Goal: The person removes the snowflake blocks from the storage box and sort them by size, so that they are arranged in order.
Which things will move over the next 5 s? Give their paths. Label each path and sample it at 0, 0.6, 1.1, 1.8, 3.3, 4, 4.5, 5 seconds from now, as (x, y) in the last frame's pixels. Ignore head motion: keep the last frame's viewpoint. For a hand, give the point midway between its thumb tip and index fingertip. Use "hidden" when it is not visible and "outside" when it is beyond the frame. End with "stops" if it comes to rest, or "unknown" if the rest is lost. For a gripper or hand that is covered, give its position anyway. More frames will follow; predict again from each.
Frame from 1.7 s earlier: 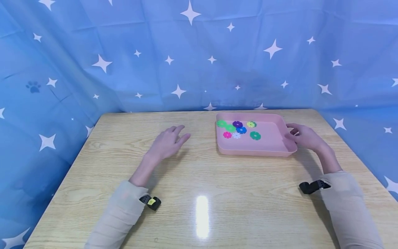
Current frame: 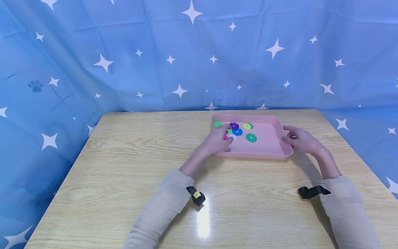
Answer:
small pink snowflake block: (225, 138) (229, 140) (231, 141) (233, 140) (193, 129) (201, 130) stops
left hand: (237, 133) (236, 136) (238, 142) (239, 140) (197, 128) (203, 128) (204, 128) (203, 125)

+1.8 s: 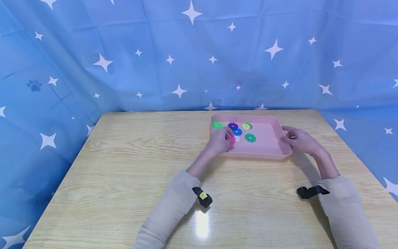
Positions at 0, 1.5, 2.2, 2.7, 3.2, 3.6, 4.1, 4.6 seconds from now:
small pink snowflake block: (232, 140) (192, 129) (200, 130) stops
left hand: (238, 140) (196, 128) (203, 128) (203, 129) (202, 125) (214, 123) (233, 130) (244, 136)

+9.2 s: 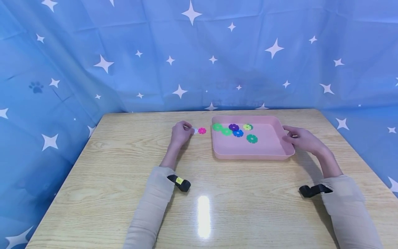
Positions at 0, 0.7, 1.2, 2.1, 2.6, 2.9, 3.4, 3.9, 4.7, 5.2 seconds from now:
small yellow snowflake block: (248, 127) (248, 127) (248, 127) (246, 129) (246, 133) (245, 134) (245, 134) (244, 125) (224, 119) (208, 118)
left hand: (197, 128) (213, 121) (232, 127) (251, 131) (250, 131) (250, 134) (250, 134) (250, 124) (230, 117) (213, 117)

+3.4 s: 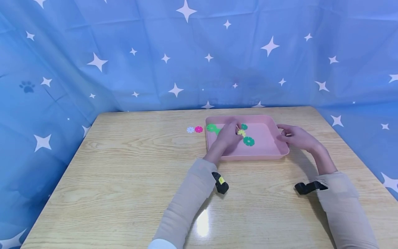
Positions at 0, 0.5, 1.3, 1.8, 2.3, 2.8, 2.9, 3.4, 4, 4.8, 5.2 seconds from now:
small yellow snowflake block: (242, 133) (240, 124) (221, 117) (204, 117) (187, 122) (182, 127) stops
left hand: (247, 132) (246, 122) (226, 115) (209, 115) (192, 122) (186, 126) (186, 127) (187, 128) (187, 126) (208, 123) (223, 124)

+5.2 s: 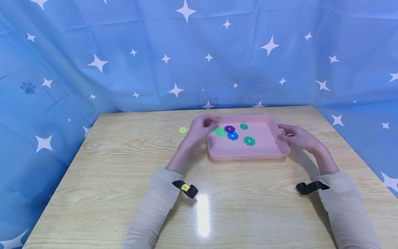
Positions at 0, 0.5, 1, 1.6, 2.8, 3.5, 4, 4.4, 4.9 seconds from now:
small dark green snowflake block: (244, 127) (244, 127) (244, 127) (245, 127) (243, 128) (235, 124) (216, 121) (196, 121) (178, 124)
left hand: (223, 123) (239, 129) (249, 128) (250, 128) (250, 130) (241, 123) (222, 119) (201, 119) (183, 122)

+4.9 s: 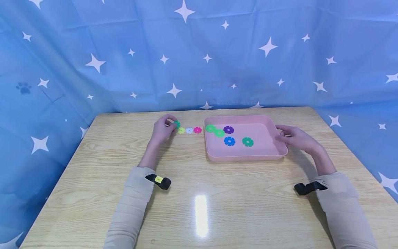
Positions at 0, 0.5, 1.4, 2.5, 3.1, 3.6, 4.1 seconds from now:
left hand: (181, 123) (177, 126) (182, 123) (226, 128) (238, 136) (236, 140) (237, 136)

